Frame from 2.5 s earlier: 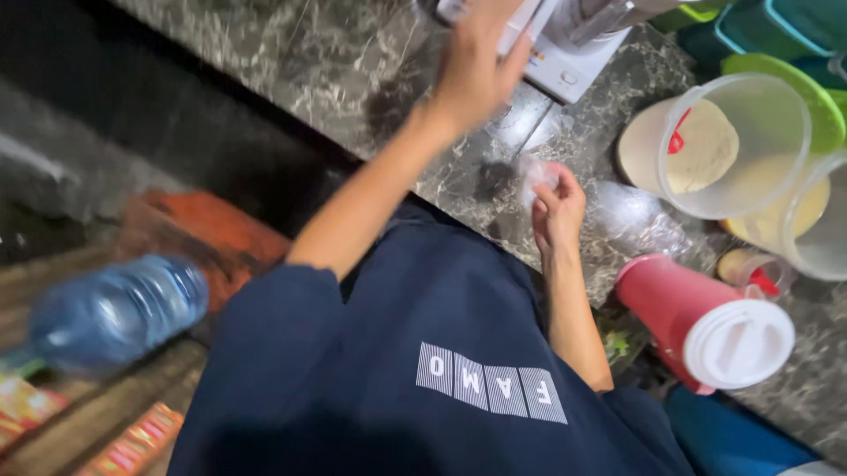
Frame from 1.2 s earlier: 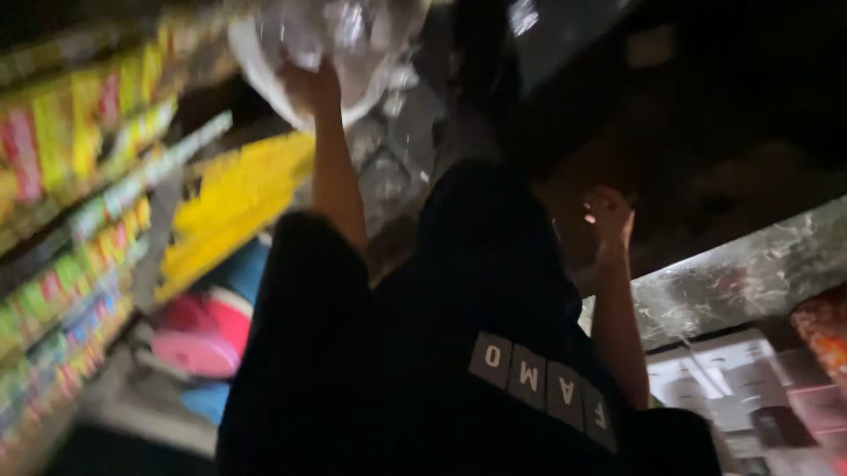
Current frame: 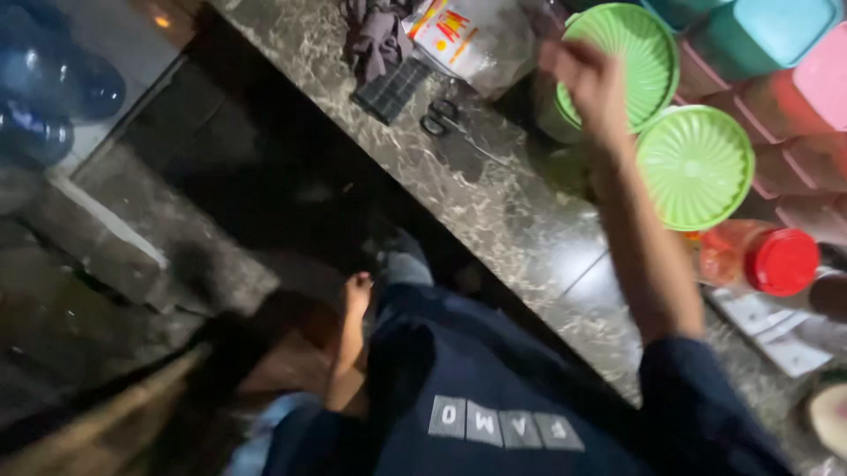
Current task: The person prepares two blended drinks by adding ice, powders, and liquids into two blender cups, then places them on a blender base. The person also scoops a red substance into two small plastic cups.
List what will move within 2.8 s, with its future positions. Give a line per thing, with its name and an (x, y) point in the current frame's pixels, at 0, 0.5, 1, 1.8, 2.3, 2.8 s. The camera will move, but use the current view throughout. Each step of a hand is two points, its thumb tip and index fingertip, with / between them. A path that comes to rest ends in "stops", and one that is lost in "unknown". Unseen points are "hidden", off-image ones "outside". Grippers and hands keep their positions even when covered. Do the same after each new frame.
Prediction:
clear plastic cup with red print: hidden hidden hidden (477, 20) (390, 71) (386, 83)
left hand: (376, 258)/(379, 265) (278, 123)/(285, 120) outside outside (371, 43)/(373, 35) (403, 108)/(400, 62)

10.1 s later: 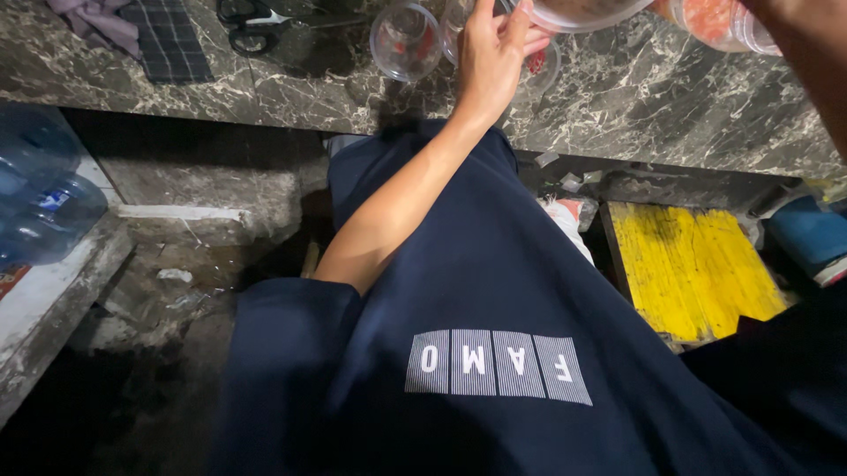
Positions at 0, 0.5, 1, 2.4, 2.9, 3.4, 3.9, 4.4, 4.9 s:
clear plastic cup with red print: (532, 59) (532, 59) (532, 59) (530, 54) (525, 56) (516, 73) (584, 67) (581, 82) (585, 71)
red plastic spoon: hidden hidden hidden hidden hidden hidden (706, 128) (620, 103) (608, 93)
left hand: (525, 4)/outside outside (481, 121)/(473, 86) (537, 82)/outside (528, 87)/(524, 6) (514, 104)/(510, 34) (569, 98)/(573, 21) (578, 102)/(576, 32) (579, 95)/(573, 26)

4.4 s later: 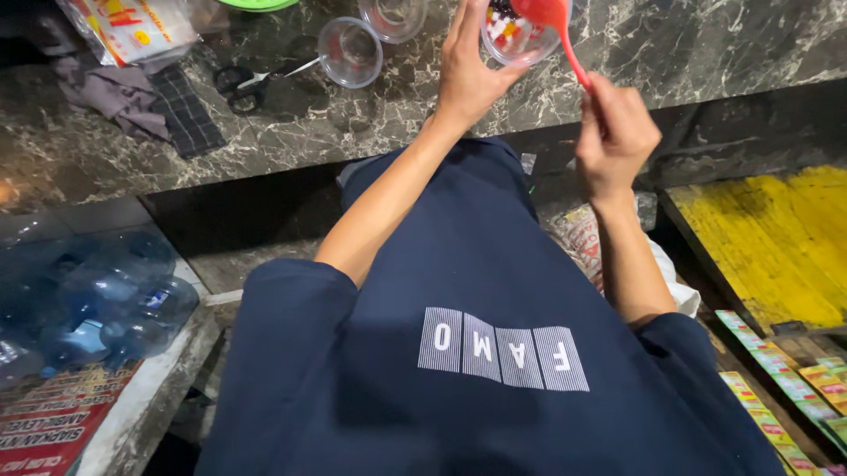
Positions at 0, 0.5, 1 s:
red plastic spoon: (561, 29) (546, 25) (578, 19)
right hand: (596, 94)/(599, 71) (596, 100)/(587, 69) (628, 100)/(622, 66)

